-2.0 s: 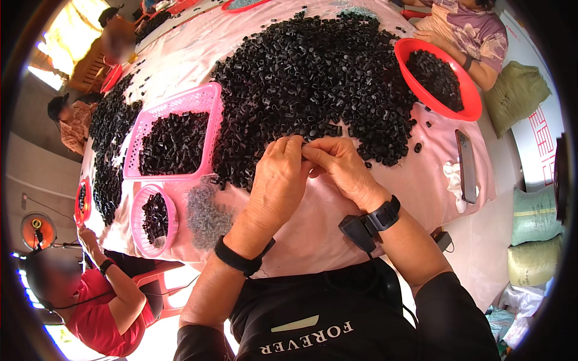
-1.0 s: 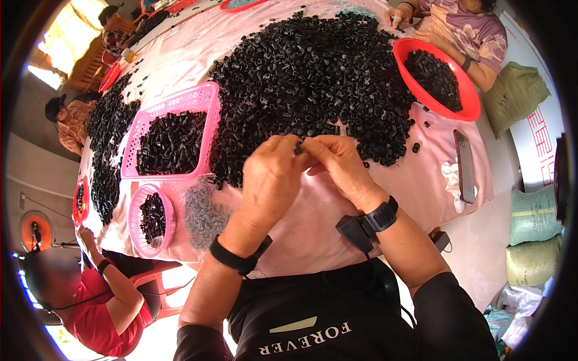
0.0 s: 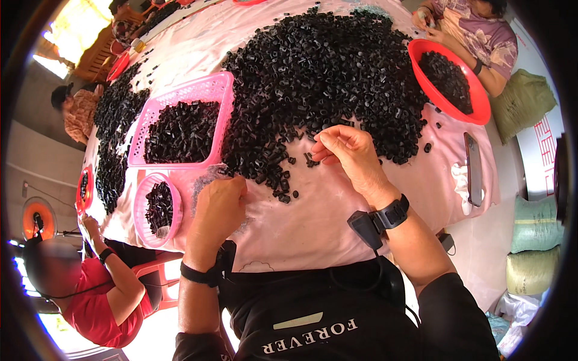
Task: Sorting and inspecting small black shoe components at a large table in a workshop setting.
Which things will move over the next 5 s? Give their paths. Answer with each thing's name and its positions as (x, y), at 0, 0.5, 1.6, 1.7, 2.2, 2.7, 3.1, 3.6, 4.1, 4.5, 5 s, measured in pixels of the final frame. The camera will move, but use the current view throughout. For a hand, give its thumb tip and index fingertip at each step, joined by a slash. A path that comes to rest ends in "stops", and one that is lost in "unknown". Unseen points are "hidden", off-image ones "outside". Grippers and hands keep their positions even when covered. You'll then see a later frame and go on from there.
small black plastic cap: hidden hidden (295, 144) (304, 141) (310, 143) (311, 144) (314, 141) (311, 139) (314, 139) (310, 144) (312, 139)
small black plastic lever: (312, 163) (312, 163) (312, 163) (312, 163) (312, 163) (312, 163) (312, 163) (312, 163) (311, 163) (309, 138) (312, 138)
left hand: (240, 199)/(239, 196) (277, 163)/(279, 156) (292, 150)/(294, 139) (297, 148)/(300, 136) (299, 144)/(299, 133) (308, 132)/(312, 123) (309, 134)/(314, 123) (300, 138)/(304, 133) (290, 164)/(297, 159) (302, 138)/(306, 129) (304, 141)/(310, 131)
right hand: (322, 133)/(316, 139) (325, 129)/(318, 133) (326, 130)/(319, 135) (322, 132)/(317, 136) (314, 146)/(309, 143) (312, 147)/(309, 146) (314, 146)/(309, 145) (313, 145)/(307, 143) (313, 145)/(310, 142) (310, 150)/(307, 148) (313, 145)/(307, 147)

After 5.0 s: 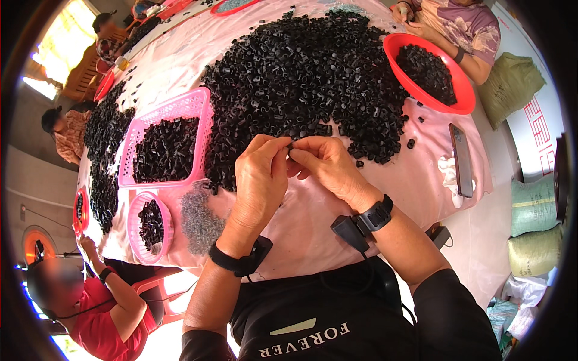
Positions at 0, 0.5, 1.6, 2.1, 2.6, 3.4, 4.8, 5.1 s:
clump of tiny metal springs: hidden hidden hidden hidden (222, 201) (246, 219) (263, 222) (263, 222)
left hand: (282, 150)/(287, 139) (295, 163)/(291, 137) (195, 171)/(196, 168) (203, 199)/(202, 180) (229, 206)/(228, 189) (253, 227)/(246, 210) (256, 180)/(262, 163) (276, 196)/(283, 185)

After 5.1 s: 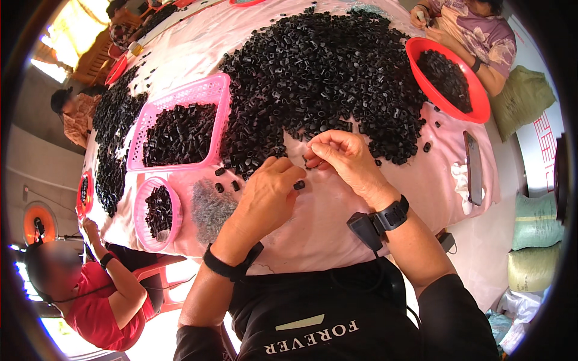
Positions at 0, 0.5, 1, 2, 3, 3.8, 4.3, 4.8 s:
small black plastic cap: (299, 185) (299, 185) (300, 182) (306, 160) (309, 150) (307, 155) (307, 162) (307, 172)
left hand: (292, 189)/(300, 178) (276, 179)/(282, 170) (292, 181)/(297, 175) (293, 170)/(291, 164) (265, 201)/(270, 197) (275, 191)/(286, 185) (282, 192)/(292, 181) (292, 184)/(298, 173)
right hand: (314, 142)/(309, 150) (313, 143)/(309, 151) (314, 142)/(310, 149) (307, 159)/(302, 156) (308, 154)/(304, 151) (306, 158)/(301, 156) (304, 164)/(301, 161) (302, 182)/(305, 172)

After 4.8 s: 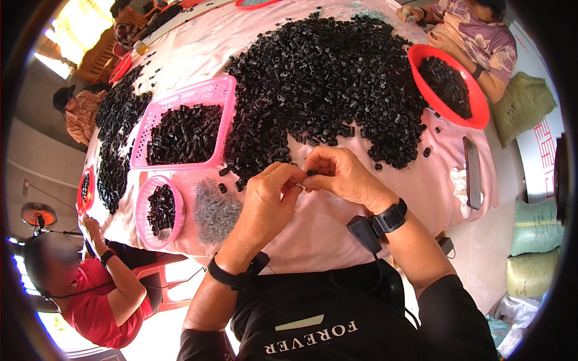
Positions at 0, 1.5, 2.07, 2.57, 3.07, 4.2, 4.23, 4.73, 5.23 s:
small black plastic cap: (312, 172) (314, 159) (314, 148) (316, 149) (328, 133) (317, 146) (318, 145) (316, 143) (310, 152)
small black plastic lever: hidden hidden hidden hidden (313, 169) (313, 169) (313, 169) (313, 169) (308, 151)
left hand: (294, 185)/(301, 175) (302, 158)/(310, 154) (306, 146)/(314, 139) (305, 147)/(307, 146) (288, 162)/(292, 155) (285, 176)/(293, 166) (286, 176)/(294, 166) (290, 172)/(296, 166) (301, 149)/(309, 143)
right hand: (305, 183)/(307, 174) (306, 169)/(301, 166) (314, 153)/(308, 154) (313, 156)/(309, 154) (326, 139)/(322, 137) (315, 151)/(312, 148) (315, 150)/(312, 147) (315, 148)/(313, 146) (310, 159)/(307, 155)

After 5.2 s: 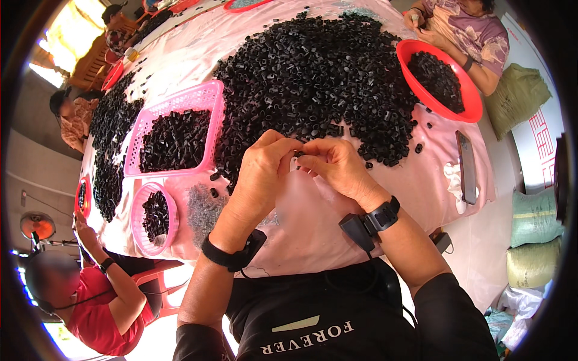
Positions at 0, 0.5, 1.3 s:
left hand: (289, 151)/(298, 145) (293, 149)/(302, 144) (303, 163)/(301, 138)

